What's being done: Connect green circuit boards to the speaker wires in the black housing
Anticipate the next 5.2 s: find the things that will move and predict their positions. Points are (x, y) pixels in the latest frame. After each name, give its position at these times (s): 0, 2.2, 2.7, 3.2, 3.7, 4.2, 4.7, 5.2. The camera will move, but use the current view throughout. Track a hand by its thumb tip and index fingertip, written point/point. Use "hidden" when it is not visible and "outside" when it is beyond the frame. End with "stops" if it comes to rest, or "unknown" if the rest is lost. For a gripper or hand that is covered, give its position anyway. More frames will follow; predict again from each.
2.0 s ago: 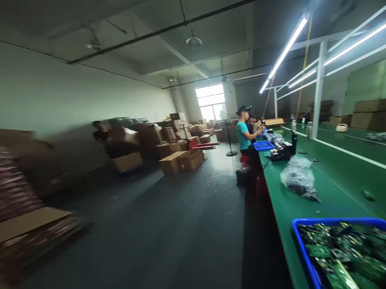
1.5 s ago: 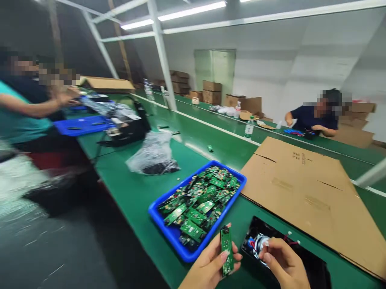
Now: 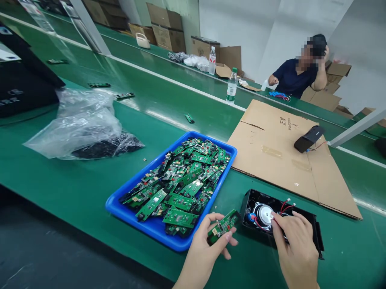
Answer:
green circuit board: (223, 226) hidden hidden (274, 223) (274, 224) (281, 222) (279, 223) (273, 220)
right hand: (275, 223)/(270, 221) (300, 218)/(292, 217) (287, 212)/(282, 218) (290, 225)/(283, 233) (289, 226)/(280, 230) (286, 226)/(278, 217) (294, 207)/(288, 200) (282, 216)/(278, 222)

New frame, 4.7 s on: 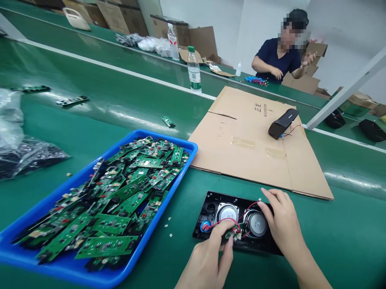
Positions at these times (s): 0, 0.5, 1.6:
left hand: (231, 242)/(236, 224) (228, 236)/(227, 216) (226, 239)/(237, 225)
right hand: (259, 205)/(256, 196) (243, 218)/(241, 225) (239, 228)/(231, 226)

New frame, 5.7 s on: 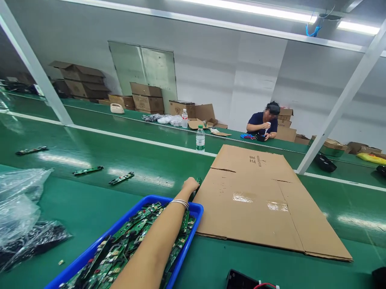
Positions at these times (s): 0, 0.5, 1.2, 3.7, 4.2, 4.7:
left hand: (201, 182)/(198, 182) (185, 241)/(184, 220) outside unknown

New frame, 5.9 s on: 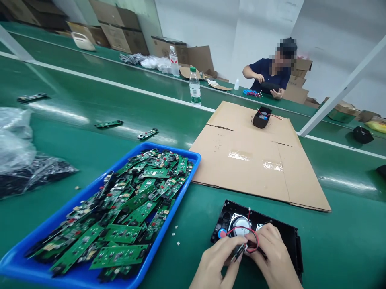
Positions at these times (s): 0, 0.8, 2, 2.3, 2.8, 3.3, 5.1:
green circuit board: (239, 250) (239, 241) (249, 239) (247, 239) (247, 243) (250, 244) hidden
left hand: (238, 256)/(250, 244) (242, 249)/(244, 241) (256, 247)/(251, 242) (249, 248)/(250, 242) (246, 247)/(253, 242) (247, 249)/(260, 243) (240, 189)/(242, 167)
right hand: (250, 244)/(247, 246) (275, 237)/(267, 242) (265, 246)/(255, 252) (264, 246)/(254, 250) (260, 248)/(252, 251) (259, 244)/(252, 235) (310, 193)/(316, 180)

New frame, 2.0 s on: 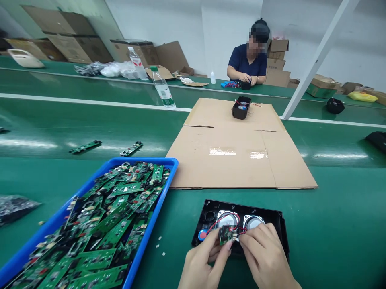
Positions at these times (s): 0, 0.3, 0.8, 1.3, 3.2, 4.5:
black speaker housing: (241, 108) (241, 108) (241, 108) (241, 108) (241, 108) (237, 115)
green circuit board: (131, 149) (131, 149) (131, 149) (131, 149) (131, 149) (147, 137)
left hand: (234, 242)/(233, 236) (231, 243)/(233, 236) (229, 243)/(237, 236) (228, 245)/(241, 236) (227, 184)/(227, 162) (164, 151)/(162, 146)
right hand: (247, 237)/(238, 245) (247, 237)/(238, 243) (244, 240)/(237, 245) (242, 236)/(236, 229) (295, 174)/(299, 160) (235, 132)/(240, 133)

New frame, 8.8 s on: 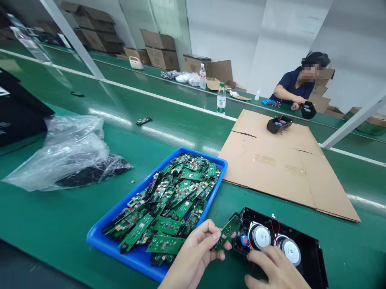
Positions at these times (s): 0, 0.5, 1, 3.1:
green circuit board: (227, 232) (230, 242) (225, 232) hidden
left hand: (221, 230)/(214, 243) (225, 253)/(228, 230) (233, 241)/(227, 226) unknown
right hand: (254, 269)/(246, 274) (251, 236)/(243, 232) (245, 238)/(237, 248) (286, 248)/(276, 248)

